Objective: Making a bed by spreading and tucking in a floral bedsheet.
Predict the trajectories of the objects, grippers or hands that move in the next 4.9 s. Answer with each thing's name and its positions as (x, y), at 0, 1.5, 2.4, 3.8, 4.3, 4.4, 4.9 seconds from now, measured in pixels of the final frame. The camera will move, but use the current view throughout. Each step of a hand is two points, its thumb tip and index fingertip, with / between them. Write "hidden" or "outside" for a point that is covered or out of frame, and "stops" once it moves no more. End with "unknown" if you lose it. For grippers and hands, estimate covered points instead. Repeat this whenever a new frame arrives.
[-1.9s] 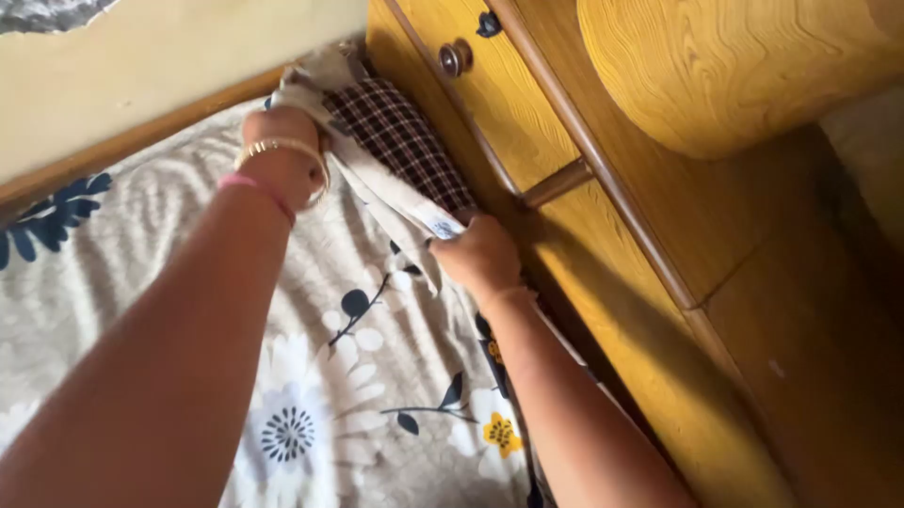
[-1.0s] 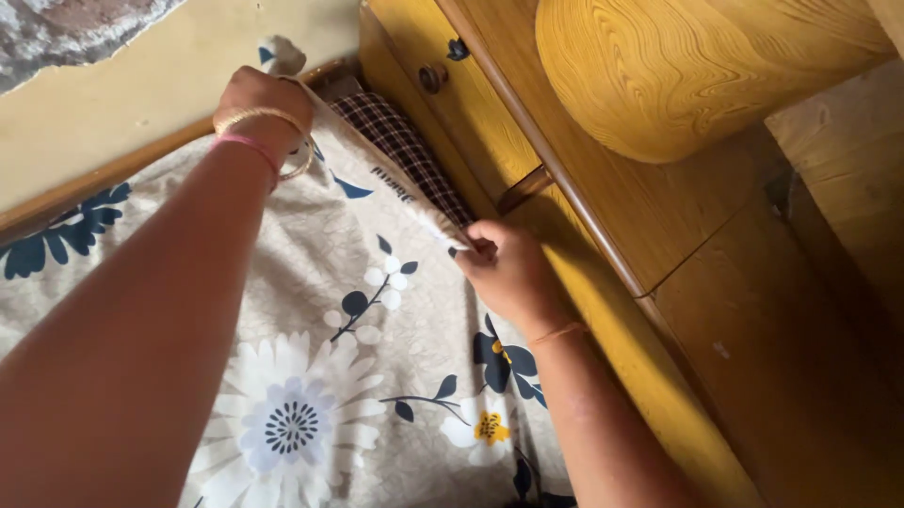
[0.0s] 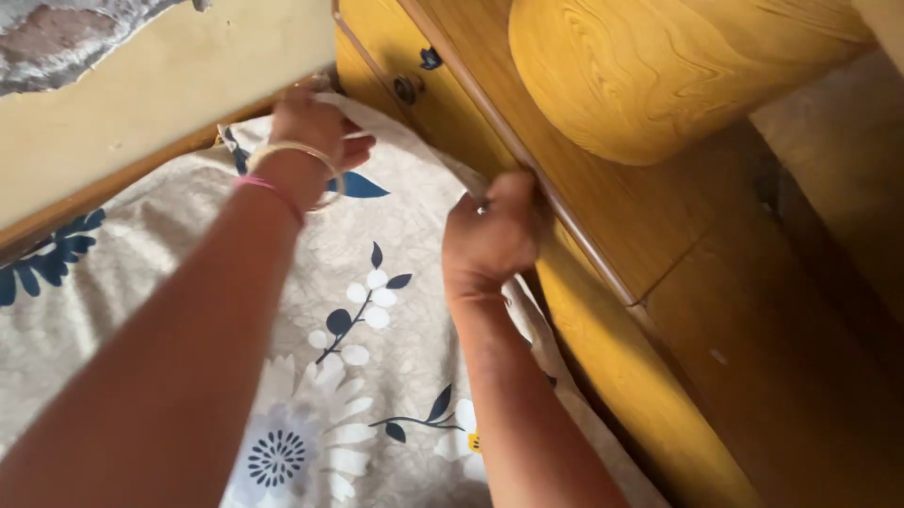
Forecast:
beige floral bedsheet: (332, 332) (317, 297) (320, 311) (305, 268) (181, 325) (178, 333) (299, 332)
left hand: (337, 101)/(346, 98) (300, 102)/(272, 39) (301, 66)/(297, 70) (339, 86)/(296, 22) (349, 239)/(339, 195) (335, 239)/(319, 197) (333, 250)/(258, 184)
right hand: (484, 190)/(491, 193) (377, 226)/(402, 168) (359, 183)/(367, 188) (356, 200)/(392, 160) (352, 214)/(391, 169) (348, 224)/(374, 174) (319, 200)/(317, 122)

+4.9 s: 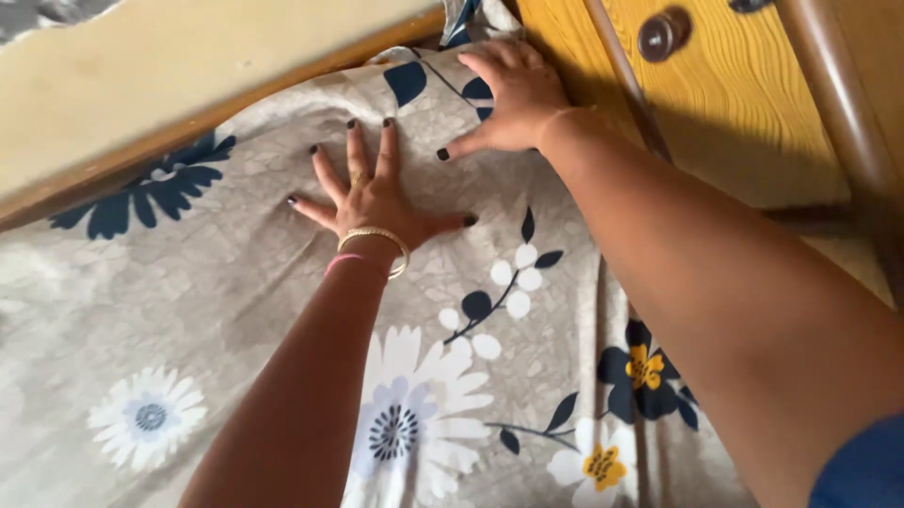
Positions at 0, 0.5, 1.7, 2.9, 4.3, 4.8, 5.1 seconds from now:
beige floral bedsheet: (410, 310) (380, 304) (344, 328) (388, 489) (428, 415) (436, 500) outside
left hand: (470, 225)/(390, 125) (414, 242)/(364, 139) (530, 450)/(411, 327) outside (450, 468)/(417, 421) (454, 456)/(419, 406) (452, 447)/(417, 399)
right hand: (452, 155)/(465, 53) (398, 202)/(405, 155) (414, 209)/(434, 143) (510, 458)/(566, 353) (492, 466)/(548, 410) outside outside

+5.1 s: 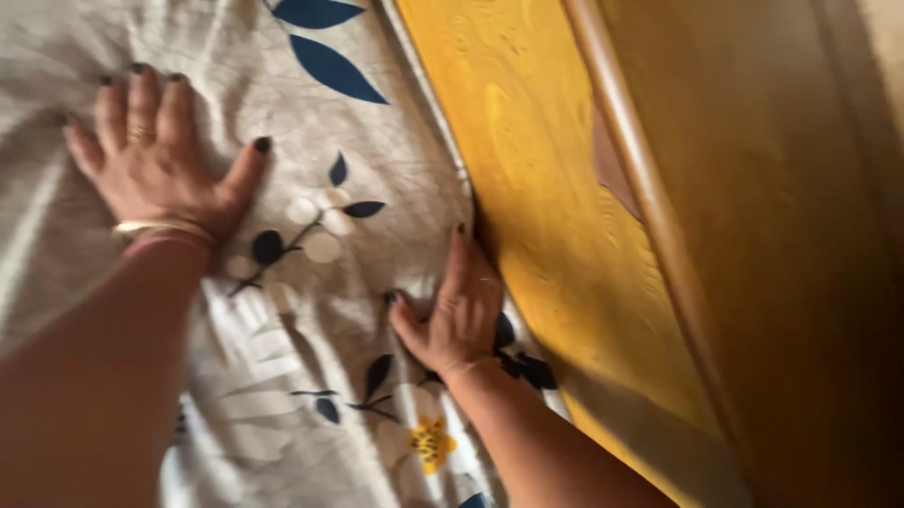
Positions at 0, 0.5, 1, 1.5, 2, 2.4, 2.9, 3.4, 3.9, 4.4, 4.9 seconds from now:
beige floral bedsheet: (268, 268) (65, 205) (142, 308) (206, 386) (147, 390) (144, 439) (251, 383) (218, 380) (196, 409) (207, 474) (273, 503)
left hand: (257, 153)/(171, 85) (361, 286)/(310, 221) (446, 388)/(397, 314) (428, 428)/(396, 352) outside/(390, 481) outside/(407, 470) (440, 506)/(435, 433) (413, 493)/(404, 488) outside/(514, 501) outside outside
right hand: (398, 297)/(462, 230) (316, 80)/outside (369, 255)/(388, 163) (416, 347)/(438, 284) (520, 472)/(557, 427) (472, 441)/(505, 384) (410, 353)/(473, 245) (406, 309)/(446, 288) (426, 284)/(474, 244) outside outside

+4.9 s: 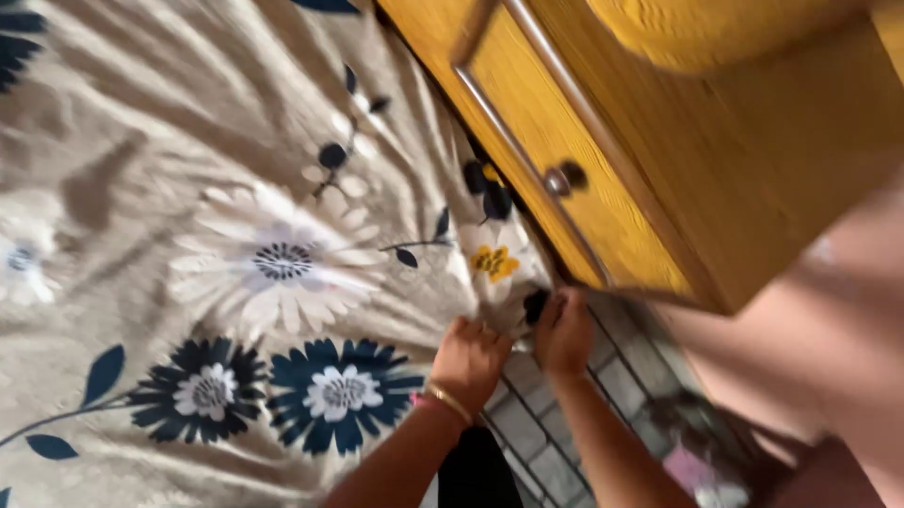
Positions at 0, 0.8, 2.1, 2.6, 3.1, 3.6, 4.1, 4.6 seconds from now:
beige floral bedsheet: (247, 240) (219, 252) (88, 338) (75, 352) (43, 382) outside outside outside
left hand: (500, 351)/(504, 340) (468, 338)/(446, 284) (295, 448)/(298, 406) (284, 452)/(287, 448) (228, 460)/(215, 457) outside outside outside
right hand: (552, 294)/(559, 289) (556, 313)/(551, 307) (339, 363)/(312, 301) (339, 377)/(304, 298) (203, 419)/(183, 356) outside outside outside

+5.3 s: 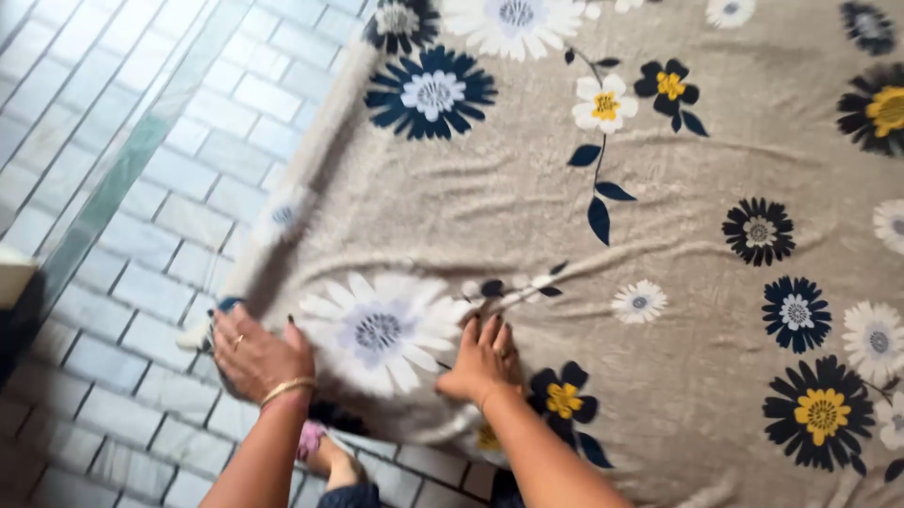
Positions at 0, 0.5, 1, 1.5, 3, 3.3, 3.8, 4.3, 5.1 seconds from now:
beige floral bedsheet: (607, 233) (539, 251) (573, 201) (537, 87) (563, 91) (540, 83) (497, 174) (482, 215) (493, 227)
left hand: (292, 321)/(237, 306) (231, 311)/(225, 314) (241, 196)/(240, 187) (199, 82)/(234, 85) (391, 21)/(388, 27) (365, 23)/(373, 35) (327, 160)/(329, 176) (286, 197)/(302, 198) (230, 183)/(255, 224)
right hand: (441, 384)/(477, 314) (278, 366)/(308, 294) (257, 241)/(316, 213) (220, 122)/(277, 135) (351, 83)/(358, 80) (351, 73)/(358, 75) (319, 184)/(340, 188) (281, 271)/(283, 289) (237, 338)/(237, 367)

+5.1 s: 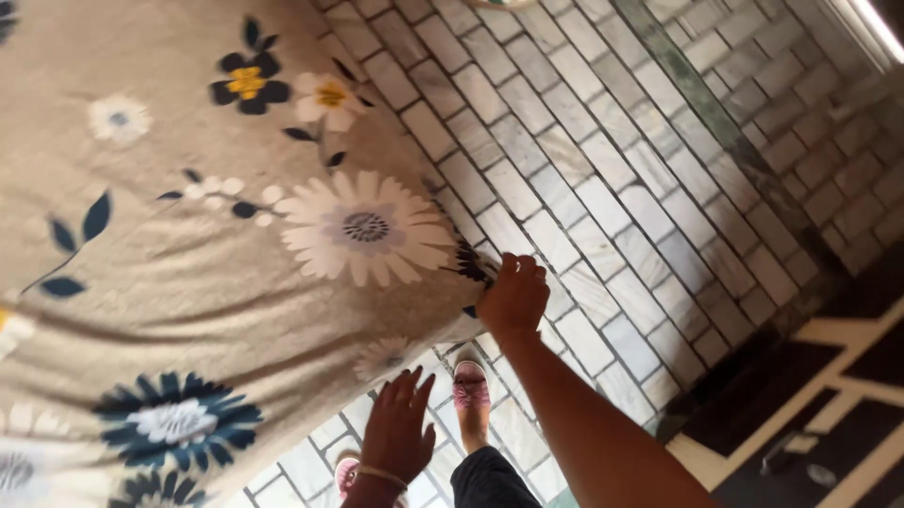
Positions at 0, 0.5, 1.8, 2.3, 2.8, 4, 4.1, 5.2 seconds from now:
beige floral bedsheet: (205, 247) (65, 398) outside outside outside outside outside outside
left hand: (432, 426)/(430, 375) (190, 505)/(152, 476) outside outside outside outside outside outside
right hand: (494, 283)/(505, 261) (171, 494)/(128, 447) outside outside outside outside outside outside

